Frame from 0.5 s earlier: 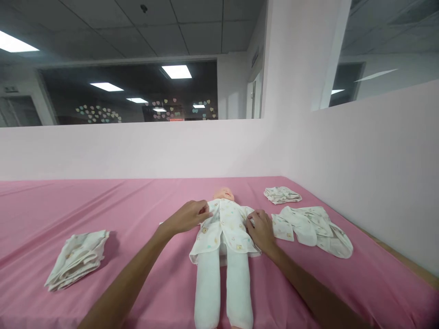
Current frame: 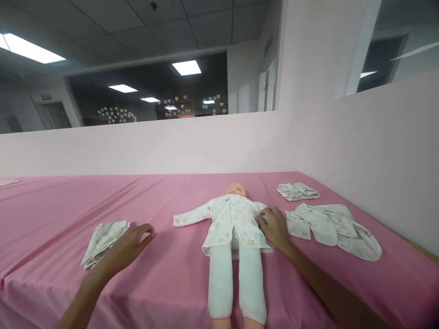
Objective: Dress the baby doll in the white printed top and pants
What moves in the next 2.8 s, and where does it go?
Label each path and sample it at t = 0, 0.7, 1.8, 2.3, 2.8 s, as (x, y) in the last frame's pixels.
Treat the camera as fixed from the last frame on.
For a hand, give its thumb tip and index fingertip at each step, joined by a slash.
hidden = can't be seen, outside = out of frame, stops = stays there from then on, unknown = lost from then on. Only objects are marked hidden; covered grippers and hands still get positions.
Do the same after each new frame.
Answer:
white printed baby pants: (103, 241) (165, 235) (198, 328) outside (206, 326)
left hand: (160, 228)/(159, 233) (151, 225)/(149, 216) (179, 282)/(174, 277) (201, 242)/(196, 252) (207, 262)/(217, 262)
right hand: (262, 215)/(261, 215) (201, 261)/(202, 227) (229, 304)/(228, 270) (217, 256)/(237, 270) (210, 262)/(214, 258)

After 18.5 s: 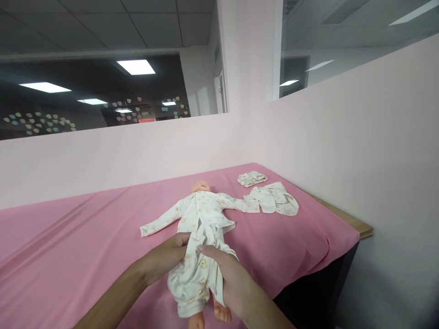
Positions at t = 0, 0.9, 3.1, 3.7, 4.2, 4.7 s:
white printed baby pants: (198, 271) (198, 291) (213, 275) (225, 272) (218, 264) (205, 291)
left hand: (205, 255)/(212, 252) (209, 248)/(222, 255) (224, 305)/(233, 270) (219, 279)/(224, 284) (211, 272)/(216, 271) (193, 274)/(190, 265)
right hand: (201, 242)/(199, 252) (203, 257)/(200, 277) (237, 259)/(212, 269) (230, 274)/(239, 288) (233, 288)/(228, 277) unknown

